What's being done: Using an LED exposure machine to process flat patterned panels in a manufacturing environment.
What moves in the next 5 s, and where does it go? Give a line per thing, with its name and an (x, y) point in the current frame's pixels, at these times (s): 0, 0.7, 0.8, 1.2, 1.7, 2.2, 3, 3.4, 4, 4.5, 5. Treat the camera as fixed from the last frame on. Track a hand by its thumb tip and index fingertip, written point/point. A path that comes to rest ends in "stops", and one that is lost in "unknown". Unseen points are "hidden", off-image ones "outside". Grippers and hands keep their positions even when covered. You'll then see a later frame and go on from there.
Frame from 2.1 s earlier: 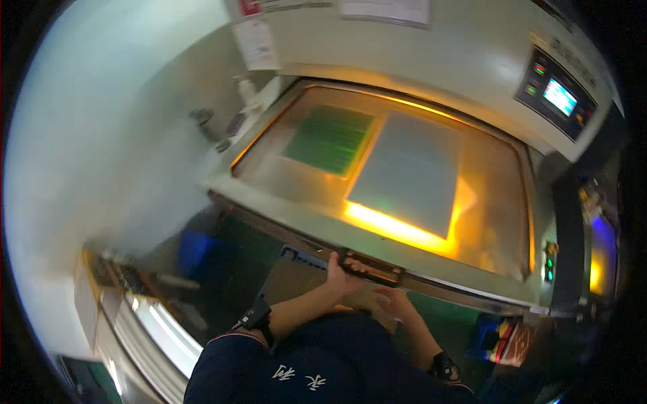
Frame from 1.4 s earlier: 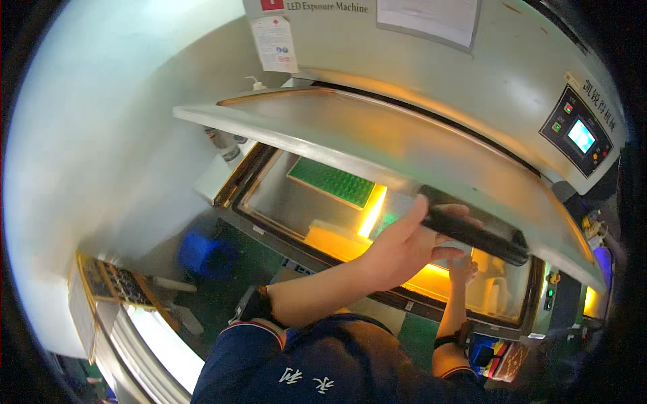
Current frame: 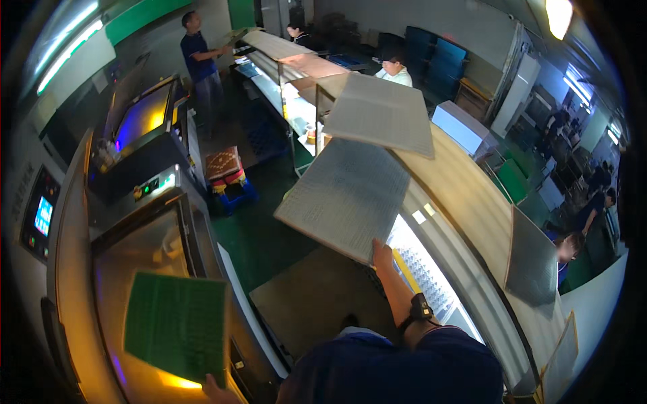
glazed machine lid with black handle: (66, 273) (66, 273) (66, 273) (66, 273) (66, 273) (66, 273) (66, 273) (66, 273) (66, 273) (156, 369) (177, 356)
green patterned panel: (177, 325) (441, 296) (452, 303) (483, 290) (483, 290) (483, 290) hidden hidden hidden hidden hidden
large grey patterned panel: (345, 198) (394, 170) (395, 170) (330, 191) stops
large grey patterned panel: (381, 113) (381, 113) (381, 113) (381, 113) (390, 139) (401, 189) (205, 326) (198, 322) (164, 339) stops
dark patterned panel: (532, 260) (532, 260) (532, 260) (532, 260) (512, 248) (403, 203) (214, 367) outside outside outside outside
left hand: (217, 377)/(203, 372) (377, 249)/(375, 229) (370, 226)/(368, 212) (302, 129)/(317, 134) (345, 165)/(347, 157) (329, 218)/(331, 217) outside outside outside (234, 400)/outside (238, 393)/(222, 396)
right hand: (375, 241)/(380, 245) (456, 329)/(451, 332) (467, 333)/(458, 340) (516, 311)/(505, 311) (477, 292)/(474, 285) (448, 277)/(445, 277) (250, 279)/(253, 284) (187, 280)/(179, 267) (159, 325)/(132, 302) (170, 330)/(153, 328) (268, 325)/(259, 315)

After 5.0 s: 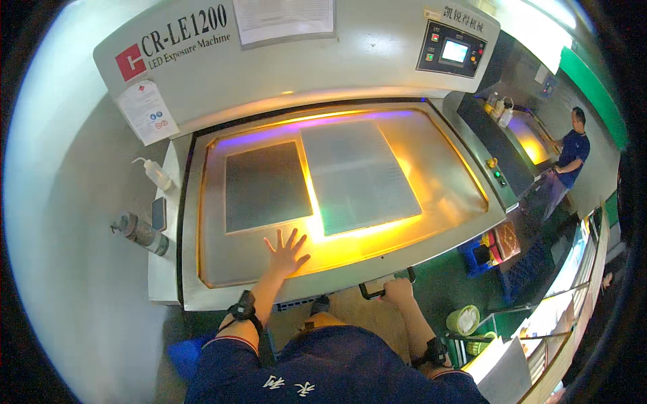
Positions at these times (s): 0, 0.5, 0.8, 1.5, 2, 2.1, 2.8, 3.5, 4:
glazed machine lid with black handle: (334, 187) (335, 226) stops
yellow squeegee with blue edge: hidden hidden hidden hidden (300, 305) (327, 305) (279, 238) (267, 235) (269, 144)
left hand: (308, 254)/(303, 236) (324, 281)/(321, 264) (316, 317)/(312, 306) (294, 284)/(285, 276) (292, 313)/(290, 304) (288, 329)/(293, 317) (246, 260)/(253, 235) (231, 250)/(240, 228) (238, 160)/(247, 144)
right hand: (380, 300)/(390, 293) (458, 265)/(515, 195) (504, 220)/(547, 197) (536, 246)/(565, 229) (420, 298)/(428, 279) (386, 319)/(389, 297) (324, 237)/(306, 221) (312, 235)/(298, 225) (299, 150)/(289, 137)

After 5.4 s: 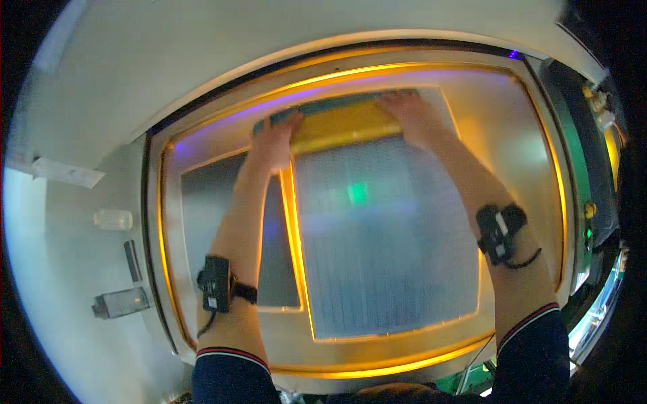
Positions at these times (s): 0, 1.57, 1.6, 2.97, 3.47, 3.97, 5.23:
yellow squeegee with blue edge: (342, 122) (420, 84) (420, 81) (459, 317) (386, 320) (430, 86) (438, 322)
left hand: (286, 145)/(298, 117) (366, 111)/(382, 86) (370, 94)/(385, 72) (407, 346)/(422, 320) (316, 343)/(343, 316) (370, 99)/(387, 75) (394, 354)/(395, 329)
right hand: (407, 122)/(380, 100) (469, 104)/(448, 79) (472, 91)/(450, 65) (568, 237)/(581, 228) (499, 315)/(513, 291) (501, 326)/(510, 306) (485, 302)/(473, 297)

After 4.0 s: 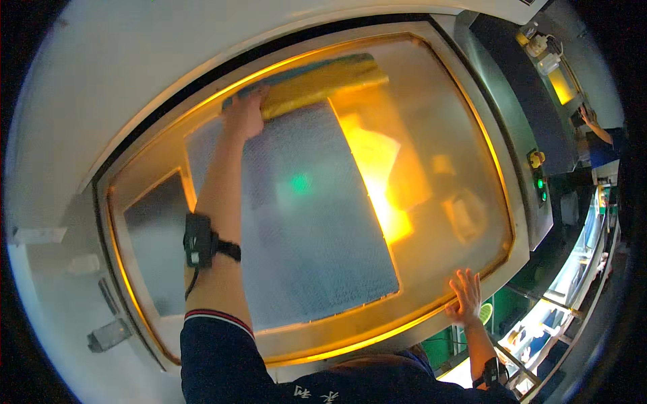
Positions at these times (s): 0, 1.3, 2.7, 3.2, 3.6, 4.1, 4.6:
glazed machine lid with black handle: hidden hidden (258, 310) outside (193, 393) outside (140, 361)
yellow squeegee with blue edge: (311, 84) (372, 309) hidden hidden hidden hidden hidden
green patterned panel: hidden hidden (186, 301) (212, 295) (230, 291) (249, 286) (298, 359)
left hand: (253, 117)/(266, 88) (342, 342)/(331, 321) (227, 378)/(221, 358) outside/(141, 402) outside/(120, 401) outside/(104, 397) (198, 375)/(190, 347)
right hand: (448, 301)/(454, 280) (421, 282)/(403, 280) (317, 373)/(333, 366) (246, 367)/(238, 356) (280, 258)/(290, 247) (299, 274)/(306, 269) (327, 378)/(328, 373)

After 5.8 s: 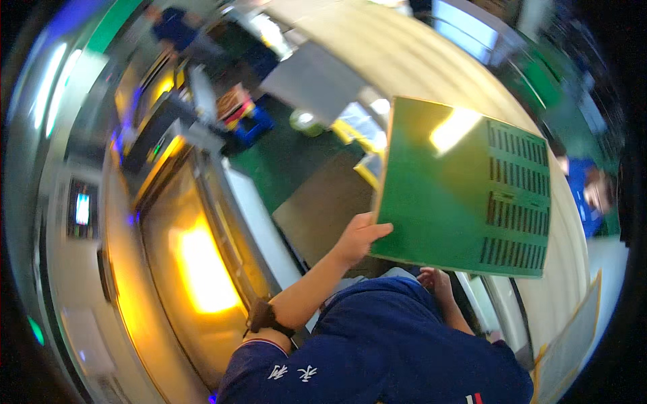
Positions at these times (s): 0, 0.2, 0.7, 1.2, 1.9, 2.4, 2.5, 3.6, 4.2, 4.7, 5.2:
glazed machine lid with black handle: (126, 283) (126, 283) (126, 283) (126, 283) (153, 331) (205, 299) (205, 293) (216, 284) stops
green patterned panel: (442, 236) (477, 221) hidden hidden hidden hidden hidden hidden hidden hidden hidden
green panel with dark slots: (465, 190) (297, 186) (199, 334) (224, 330) (217, 333) stops
left hand: (387, 228)/(397, 224) (281, 257)/(286, 246) (227, 316)/(227, 314) (239, 315)/(232, 318) (249, 321)/(243, 326) (238, 307)/(233, 305) (240, 319)/(235, 323) (243, 272)/(235, 297) (248, 278)/(234, 306) (245, 275)/(231, 302) (228, 274)/(229, 289)
right hand: (437, 266)/(422, 271) (407, 260)/(402, 266) (323, 256)/(327, 255) (240, 269)/(235, 268) (153, 267)/(148, 268) (268, 244)/(262, 238) (269, 242)/(264, 237) (282, 242)/(280, 241) (244, 210)/(241, 208) (249, 204)/(246, 205) (252, 180)/(249, 194)

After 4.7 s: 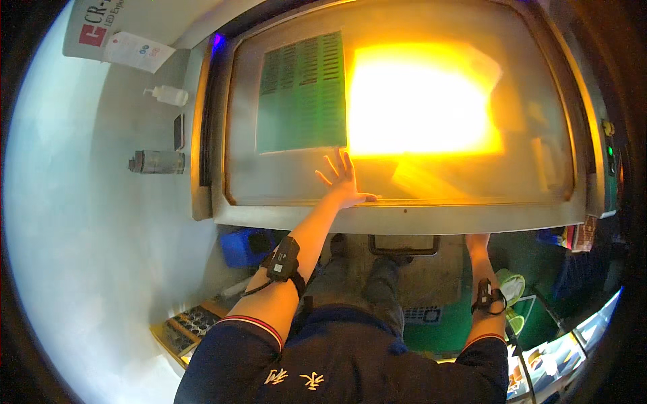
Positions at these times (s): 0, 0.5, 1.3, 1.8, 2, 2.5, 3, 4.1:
yellow squeegee with blue edge: hidden (410, 286) (300, 121) (298, 36) (297, 61) (306, 202) (321, 126) (334, 208)
left hand: (374, 200)/(343, 152) (379, 198)/(364, 158) (261, 134)/(277, 116) (267, 53)/(275, 35) (265, 75)/(275, 57) (266, 214)/(283, 189) (277, 143)/(291, 118) (304, 210)/(312, 186)
right hand: (467, 220)/(470, 211) (463, 308)/(454, 294) (346, 128)/(335, 108) (337, 30)/(317, 19) (341, 56)/(323, 44) (351, 210)/(339, 190) (372, 128)/(352, 111) (390, 201)/(374, 183)

